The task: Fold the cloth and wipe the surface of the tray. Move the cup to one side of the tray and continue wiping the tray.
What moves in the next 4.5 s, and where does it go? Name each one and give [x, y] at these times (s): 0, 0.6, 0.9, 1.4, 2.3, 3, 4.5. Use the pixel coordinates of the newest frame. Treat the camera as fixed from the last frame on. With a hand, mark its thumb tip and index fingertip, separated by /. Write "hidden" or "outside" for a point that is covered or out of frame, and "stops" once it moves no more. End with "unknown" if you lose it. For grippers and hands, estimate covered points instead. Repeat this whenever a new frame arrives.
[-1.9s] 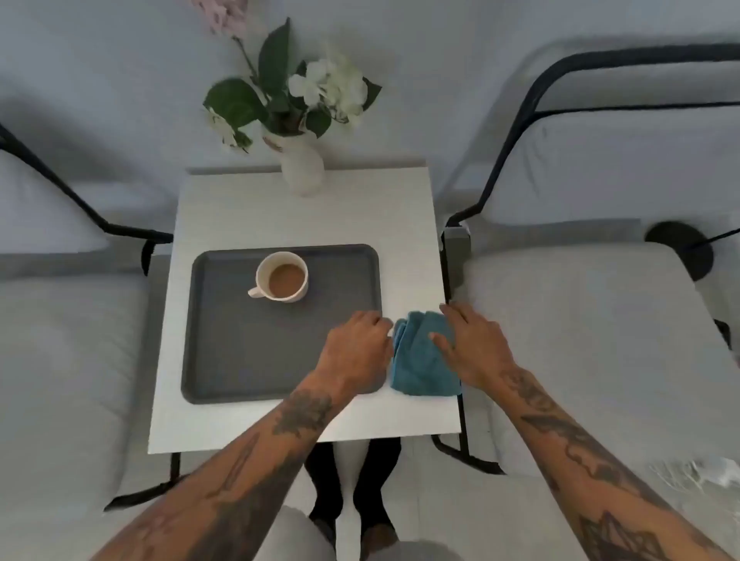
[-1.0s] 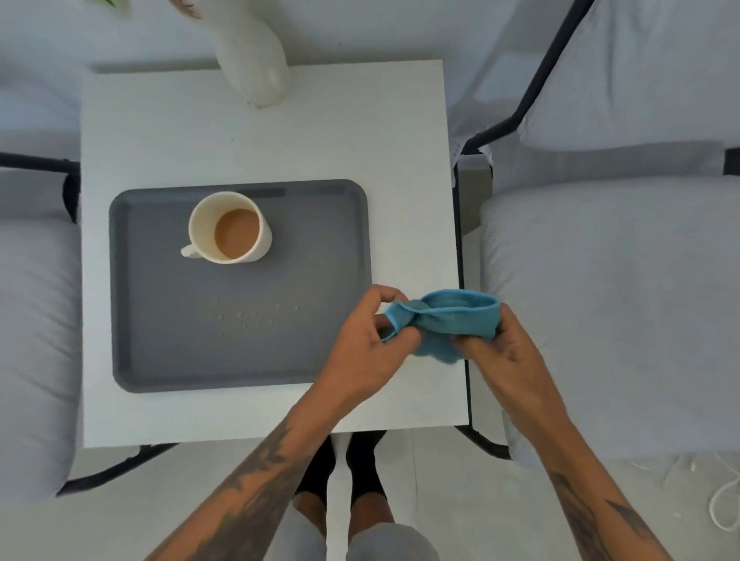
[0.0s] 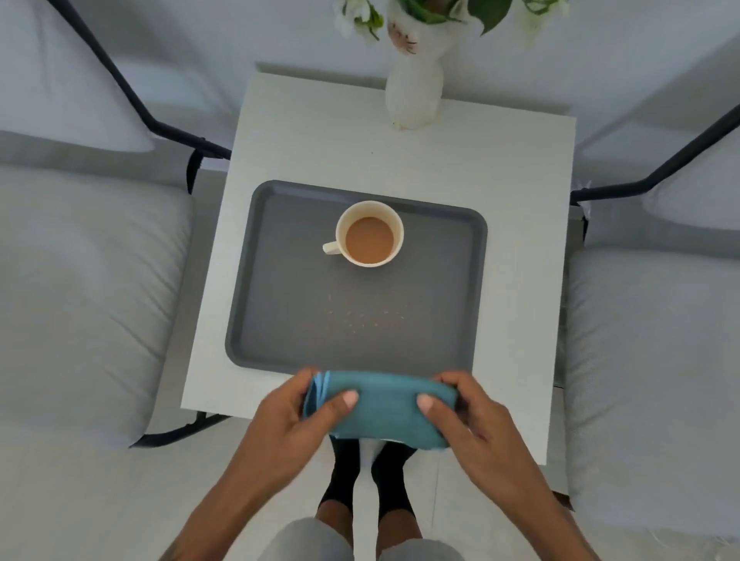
teal cloth: [382, 407] [350, 317] [356, 318] [290, 296] [396, 330] [396, 330] [332, 217]
cream cup of coffee: [370, 234] [370, 234] [370, 234] [370, 234] [370, 234] [287, 207] [277, 216]
left hand: [355, 395]/[354, 386] [321, 296]/[315, 272] [287, 302]/[291, 237] [278, 342]/[292, 244] [354, 279]/[346, 199] [279, 250]/[278, 183] [319, 339]/[288, 288]
right hand: [424, 397]/[421, 393] [356, 342]/[386, 309] [339, 322]/[386, 310] [270, 321]/[289, 287] [367, 280]/[404, 217] [293, 242]/[316, 187] [342, 253]/[337, 216]

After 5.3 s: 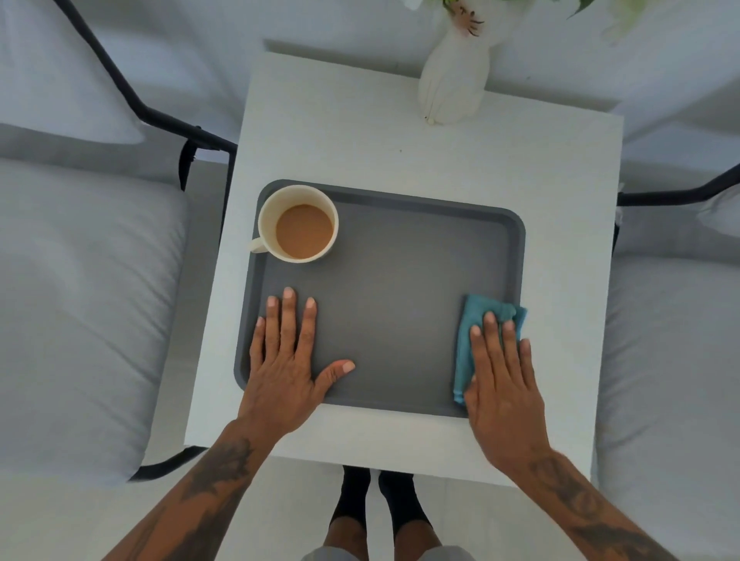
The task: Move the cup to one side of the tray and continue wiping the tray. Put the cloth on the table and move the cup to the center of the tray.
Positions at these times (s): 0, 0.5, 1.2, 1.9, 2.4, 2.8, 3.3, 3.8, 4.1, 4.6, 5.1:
teal cloth: [486, 345] [387, 346] [318, 343] [453, 355] [345, 332] [471, 257] [449, 369] [447, 377] [507, 458] [605, 468] [554, 376]
left hand: [346, 363]/[308, 302] [344, 361]/[306, 302] [302, 399]/[291, 370] [298, 383]/[288, 364] [292, 404]/[286, 377] [294, 402]/[287, 372] [292, 399]/[285, 368] [334, 403]/[320, 349] [501, 454]/[509, 404] [593, 480]/[575, 456] [531, 426]/[547, 385]
right hand: [474, 366]/[483, 331] [373, 368]/[380, 325] [320, 363]/[310, 326] [450, 376]/[445, 337] [352, 347]/[336, 313] [459, 276]/[464, 237] [431, 403]/[437, 359] [443, 438]/[438, 396] [540, 444]/[514, 401] [630, 440]/[605, 419] [573, 399]/[570, 371]

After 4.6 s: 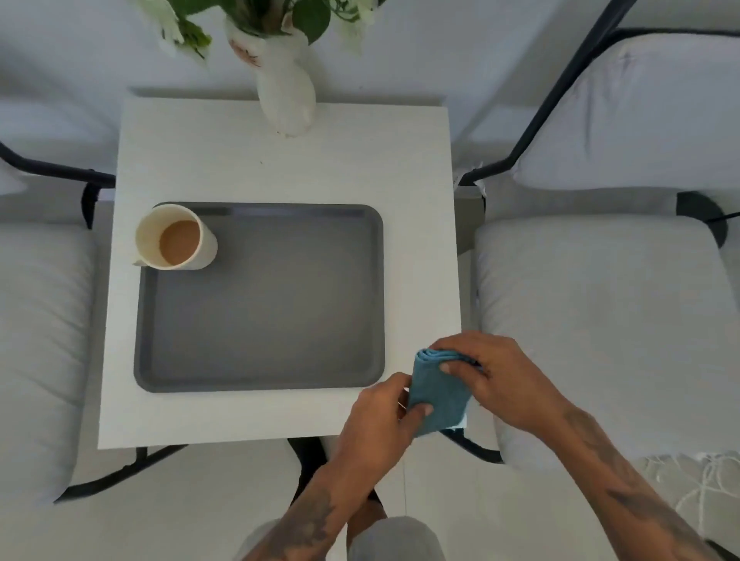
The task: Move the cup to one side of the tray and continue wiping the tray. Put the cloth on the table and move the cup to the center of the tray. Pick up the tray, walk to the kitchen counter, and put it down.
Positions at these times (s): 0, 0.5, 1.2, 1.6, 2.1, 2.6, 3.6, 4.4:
teal cloth: [441, 391] [421, 330] stops
cream cup of coffee: [176, 238] [176, 238] [176, 238] [183, 242] [269, 280] [271, 286] [286, 290] hidden
left hand: [429, 402]/[420, 387] [403, 375]/[413, 338] [152, 273]/[132, 194] [168, 278]/[159, 209] [255, 319]/[248, 241] [262, 324]/[255, 254] [189, 316]/[169, 266] unknown
right hand: [446, 362]/[429, 350] [428, 345]/[426, 322] [174, 264]/[186, 201] [178, 273]/[187, 209] [272, 309]/[278, 243] [279, 313]/[284, 253] [349, 300]/[362, 265] unknown

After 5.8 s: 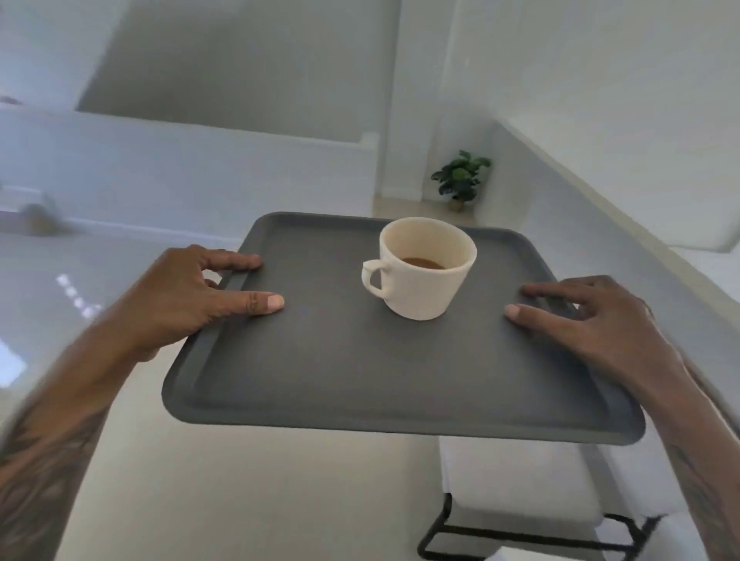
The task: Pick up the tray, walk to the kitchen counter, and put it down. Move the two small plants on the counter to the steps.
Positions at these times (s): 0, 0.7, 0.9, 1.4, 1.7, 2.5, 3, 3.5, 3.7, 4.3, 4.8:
cream cup of coffee: [425, 267] outside outside outside outside outside outside outside stops
gray plastic tray: [399, 318] outside outside outside outside outside outside outside stops
left hand: [278, 302]/[269, 258] outside outside outside outside outside outside outside outside outside outside
right hand: [514, 307]/[518, 287] [28, 193]/[40, 182] outside outside outside outside outside outside outside outside outside

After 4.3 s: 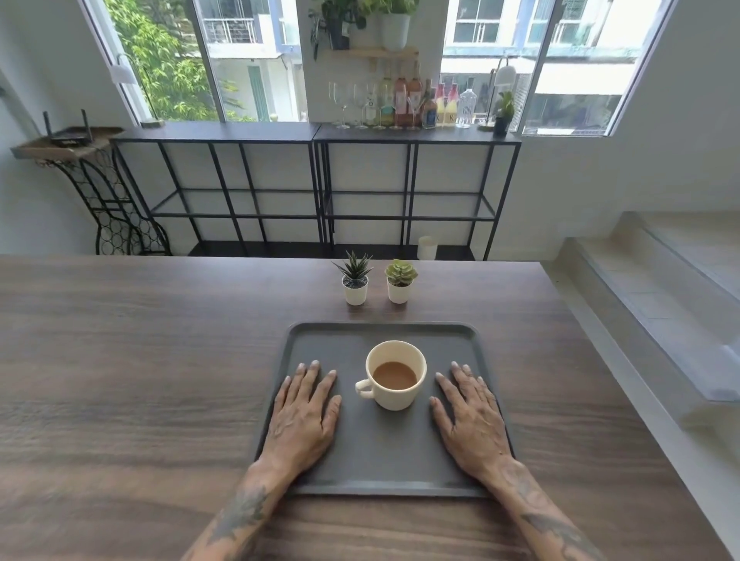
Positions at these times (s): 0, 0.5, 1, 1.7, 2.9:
small dark spiky plant in white pot: [355, 281] [355, 281] [358, 274] [353, 182] [602, 371]
small light green succulent in white pot: [399, 282] [399, 282] [397, 281] [409, 189] [636, 429]
left hand: [336, 396]/[334, 365] [357, 291]/[332, 266] [371, 284]/[356, 266] [368, 195]/[347, 174] [596, 403]/[599, 318]
right hand: [434, 399]/[438, 372] [397, 288]/[420, 251] [390, 293]/[407, 271] [399, 205]/[418, 181] [599, 439]/[659, 399]

